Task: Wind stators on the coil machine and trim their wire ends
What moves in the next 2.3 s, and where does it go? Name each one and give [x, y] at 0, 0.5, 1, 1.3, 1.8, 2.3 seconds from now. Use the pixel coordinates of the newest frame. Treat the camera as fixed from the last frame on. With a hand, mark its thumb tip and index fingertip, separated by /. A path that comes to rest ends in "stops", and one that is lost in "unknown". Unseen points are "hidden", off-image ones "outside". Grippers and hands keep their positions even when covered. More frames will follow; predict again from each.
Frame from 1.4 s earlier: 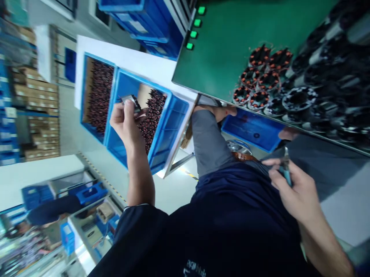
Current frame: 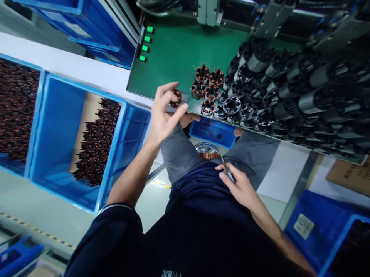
copper-wound stator: [178, 99] [208, 155] [207, 155] [207, 150] [210, 146] [208, 141]
teal-handled wire cutters: [226, 168] [253, 162] [246, 153] [262, 152] [265, 153] [220, 164]
left hand: [190, 110]/[179, 107] [226, 176]/[214, 162] [221, 163]/[212, 159] [218, 165]/[205, 161] [212, 153]/[216, 147] [213, 147]/[214, 144]
right hand: [220, 172]/[216, 169] [216, 163]/[215, 152] [217, 162]/[221, 160] [245, 169]/[248, 171] [231, 164]/[234, 163] [215, 172]/[211, 166]

